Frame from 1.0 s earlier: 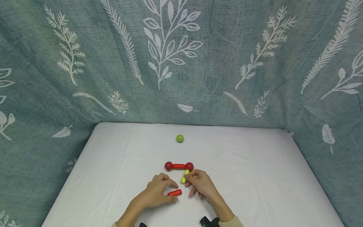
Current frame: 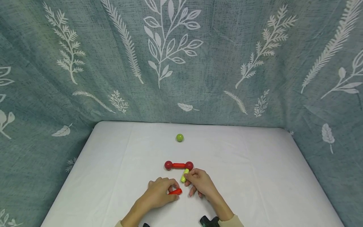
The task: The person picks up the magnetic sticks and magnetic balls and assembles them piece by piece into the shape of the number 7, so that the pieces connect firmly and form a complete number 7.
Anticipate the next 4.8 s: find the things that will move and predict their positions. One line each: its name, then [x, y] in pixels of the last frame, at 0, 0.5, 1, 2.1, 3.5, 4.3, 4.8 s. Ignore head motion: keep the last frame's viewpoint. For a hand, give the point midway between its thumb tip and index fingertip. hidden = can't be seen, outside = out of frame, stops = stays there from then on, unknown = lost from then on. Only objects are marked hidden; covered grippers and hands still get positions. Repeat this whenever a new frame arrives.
left hand: [183, 191] [183, 189] [184, 187] [185, 191] [180, 184] [179, 189] [182, 188]

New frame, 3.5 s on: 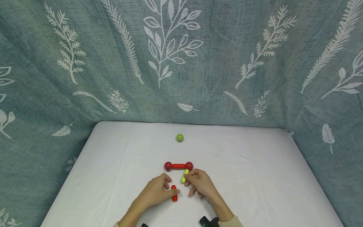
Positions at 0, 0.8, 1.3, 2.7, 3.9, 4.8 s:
left hand: [180, 184] [178, 189] [182, 188] [179, 173] [184, 136] [185, 136]

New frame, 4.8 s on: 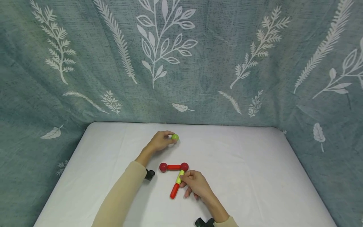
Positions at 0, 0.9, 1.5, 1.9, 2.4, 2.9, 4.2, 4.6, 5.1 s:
green magnetic ball: [175, 137] [165, 171] [163, 193] [165, 198] [166, 200] [168, 201] [168, 201] [168, 201] [172, 198]
left hand: [180, 136] [172, 169] [169, 191] [171, 195] [172, 198] [174, 199] [168, 162] [171, 165] [173, 162]

